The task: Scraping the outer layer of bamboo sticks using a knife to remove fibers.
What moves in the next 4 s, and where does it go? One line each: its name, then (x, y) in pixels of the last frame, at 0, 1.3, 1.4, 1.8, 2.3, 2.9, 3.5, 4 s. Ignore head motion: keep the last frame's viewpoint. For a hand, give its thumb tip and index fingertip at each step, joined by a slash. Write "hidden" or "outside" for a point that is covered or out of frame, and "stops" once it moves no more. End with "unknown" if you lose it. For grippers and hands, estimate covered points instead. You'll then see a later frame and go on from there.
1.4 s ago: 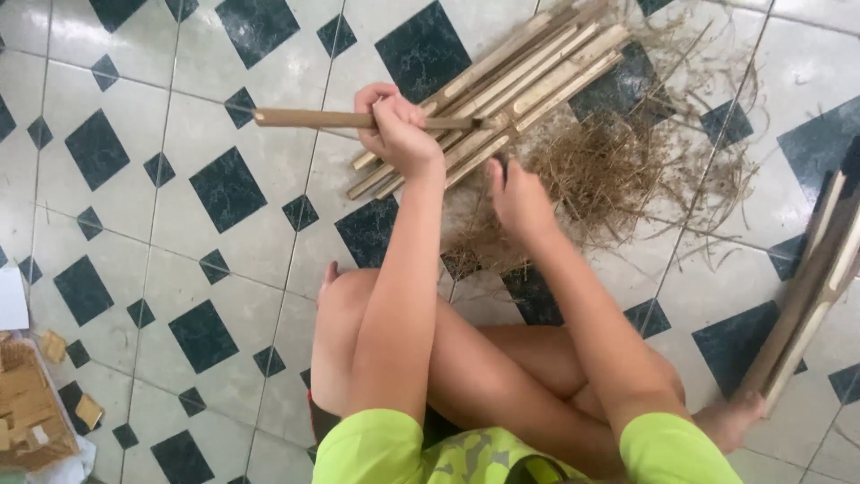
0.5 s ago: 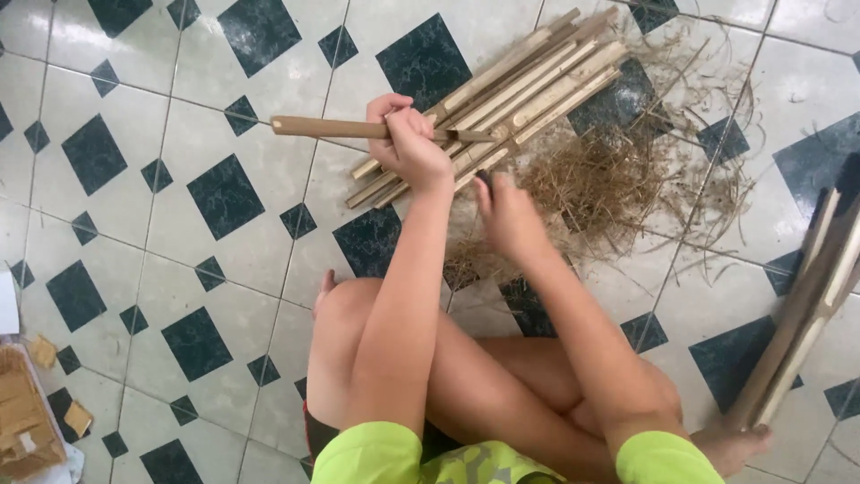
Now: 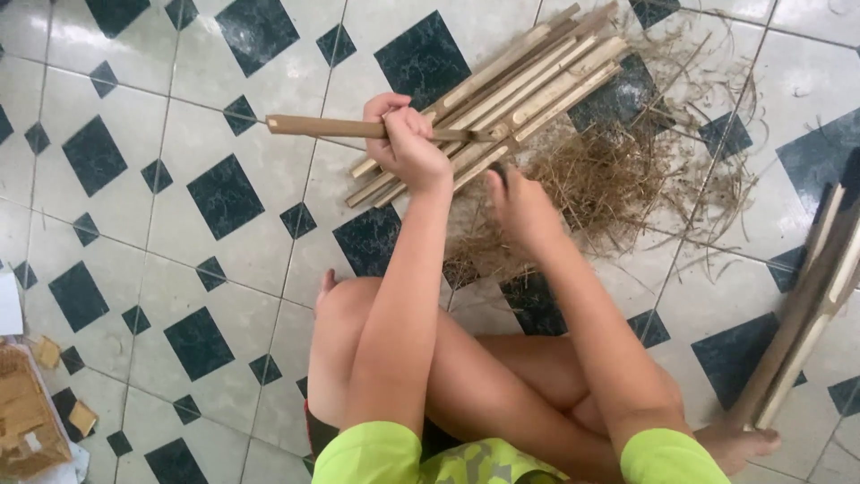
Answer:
flat brown bamboo stick: (380, 130) (373, 131) (372, 133) (374, 128) (359, 136) (397, 119) (438, 116) (427, 124)
black-handled knife: (486, 151) (483, 154) (482, 152) (488, 153) (481, 156) (522, 171) (518, 176) (537, 169)
left hand: (399, 108)/(405, 103) (398, 113)/(405, 103) (396, 113)/(406, 106) (398, 107)/(405, 99) (386, 116)/(393, 106) (434, 102)/(444, 95) (465, 108)/(479, 100) (456, 109)/(466, 99)
right hand: (481, 175)/(498, 192) (490, 183)/(498, 195) (487, 181)/(496, 195) (494, 179)/(505, 194) (489, 187)/(508, 194) (545, 196)/(559, 209) (546, 199)/(561, 211) (561, 193)/(573, 193)

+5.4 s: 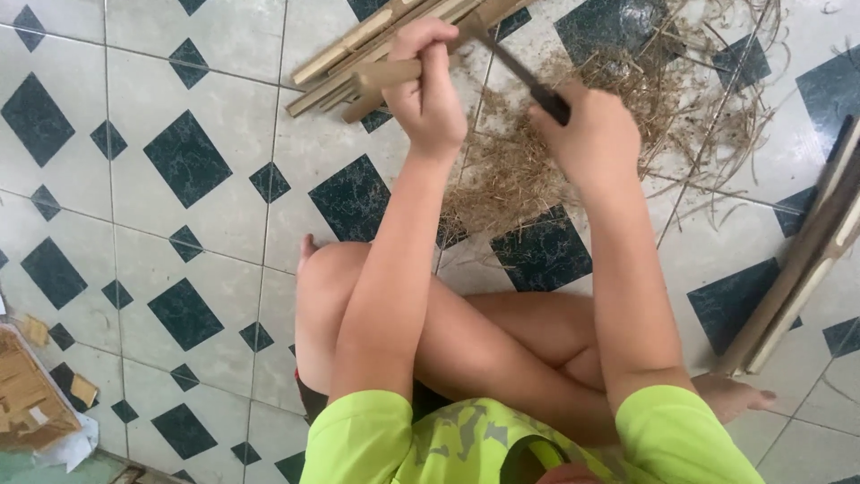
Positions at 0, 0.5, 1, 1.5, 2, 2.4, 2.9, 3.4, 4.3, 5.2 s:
flat brown bamboo stick: (410, 69) (367, 65) (344, 66) (319, 97) (336, 102) (337, 103) (380, 89) (384, 85) (404, 78) (378, 84)
black-handled knife: (524, 75) (489, 89) (481, 112) (479, 89) (512, 84) (524, 73) (645, 26) (665, 26) (676, 26) (624, 31)
left hand: (437, 38)/(454, 30) (404, 43)/(415, 35) (381, 44)/(384, 28) (362, 72)/(358, 61) (361, 68)/(361, 64) (350, 72)/(348, 70) (332, 58)/(321, 68) (333, 54)/(325, 65) (342, 55)/(326, 60) (347, 55)/(343, 77)
right hand: (538, 108)/(557, 118) (503, 114)/(510, 123) (486, 148)/(500, 161) (492, 122)/(503, 134) (517, 115)/(533, 132) (528, 103)/(538, 130) (602, 56)/(586, 59) (599, 72)/(604, 64) (622, 58)/(625, 59) (594, 70)/(567, 74)

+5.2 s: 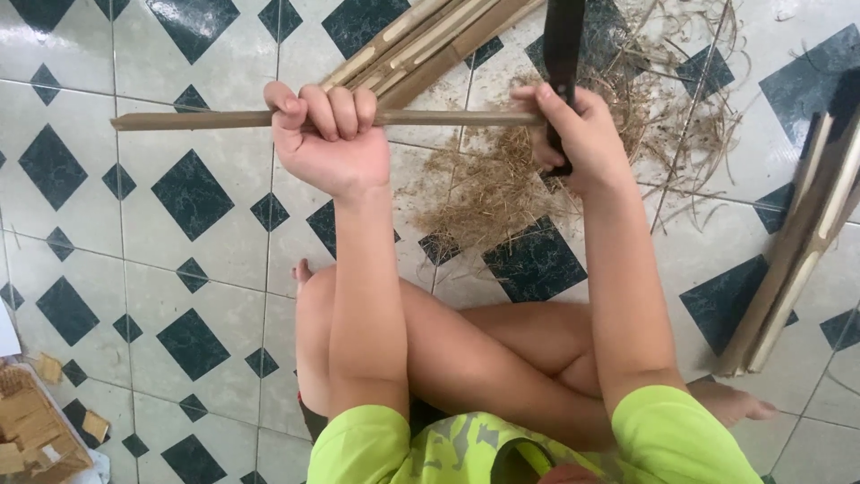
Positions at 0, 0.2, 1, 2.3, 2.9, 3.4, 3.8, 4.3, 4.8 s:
flat brown bamboo stick: (331, 120) (315, 120) (310, 113) (316, 133) (320, 138) (322, 138) (326, 145) (329, 133) (326, 133)
black-handled knife: (563, 51) (559, 55) (600, 48) (453, 81) (477, 78) (472, 77) (484, 71) (524, 54) (543, 47)
left hand: (295, 97)/(292, 118) (297, 100)/(296, 119) (311, 90)/(306, 99) (322, 114)/(301, 112) (320, 114)/(309, 118) (321, 117)/(307, 120) (340, 120)/(328, 121) (323, 119)/(310, 122) (320, 112)/(305, 111)
right hand: (540, 89)/(517, 94) (524, 113)/(525, 115) (559, 75)/(562, 85) (477, 128)/(491, 121) (487, 112)/(509, 113) (479, 120)/(490, 124) (487, 111)/(497, 125) (529, 91)/(527, 105) (540, 87)/(538, 111)

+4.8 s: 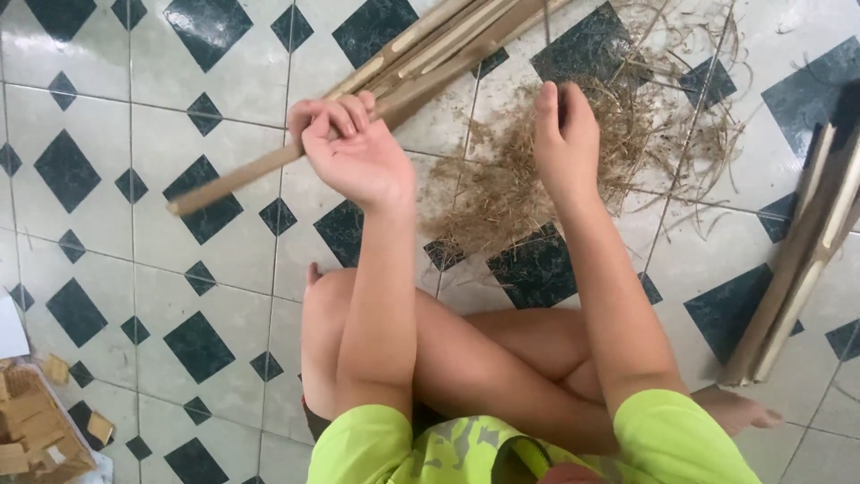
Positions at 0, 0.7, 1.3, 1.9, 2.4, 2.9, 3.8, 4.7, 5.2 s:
flat brown bamboo stick: (336, 134) (323, 133) (345, 150) (362, 140) (365, 139) (373, 133) (371, 136) (363, 103) (366, 106)
black-handled knife: (550, 51) (453, 92) (452, 92) (451, 92) (464, 95) (459, 101) (475, 100) (449, 133) (458, 135)
left hand: (330, 114)/(315, 113) (287, 121)/(344, 133) (344, 114)/(361, 159) (354, 117)/(370, 161) (349, 114)/(365, 163) (358, 106)/(371, 153) (357, 115)/(367, 157) (380, 75)/(396, 107) (387, 78)/(409, 104)
right hand: (547, 91)/(544, 114) (476, 126)/(474, 145) (462, 136)/(465, 149) (454, 130)/(468, 144) (465, 136)/(478, 145) (460, 135)/(479, 150) (471, 136)/(486, 151) (453, 168)/(457, 173) (458, 164)/(463, 177)

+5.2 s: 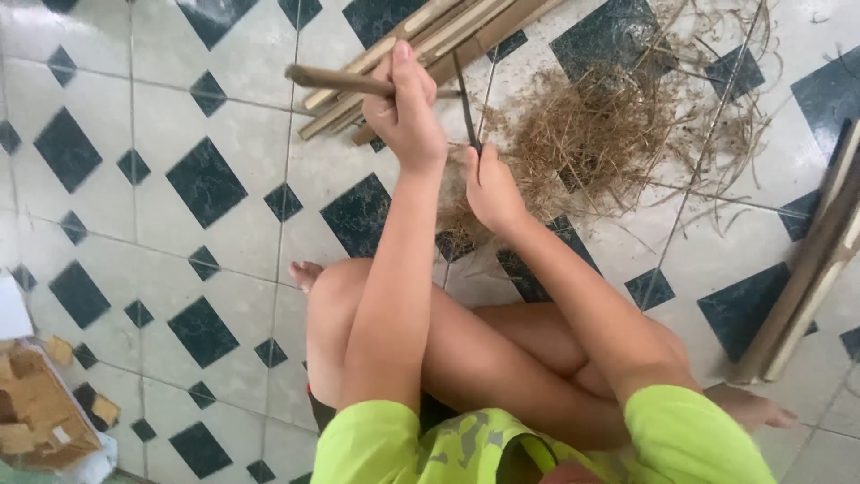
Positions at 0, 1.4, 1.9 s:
flat brown bamboo stick: (379, 87) (385, 60) (348, 82)
black-handled knife: (469, 121) (476, 109) (448, 112)
left hand: (401, 58)/(423, 87) (409, 72)/(431, 60) (354, 96)/(390, 82)

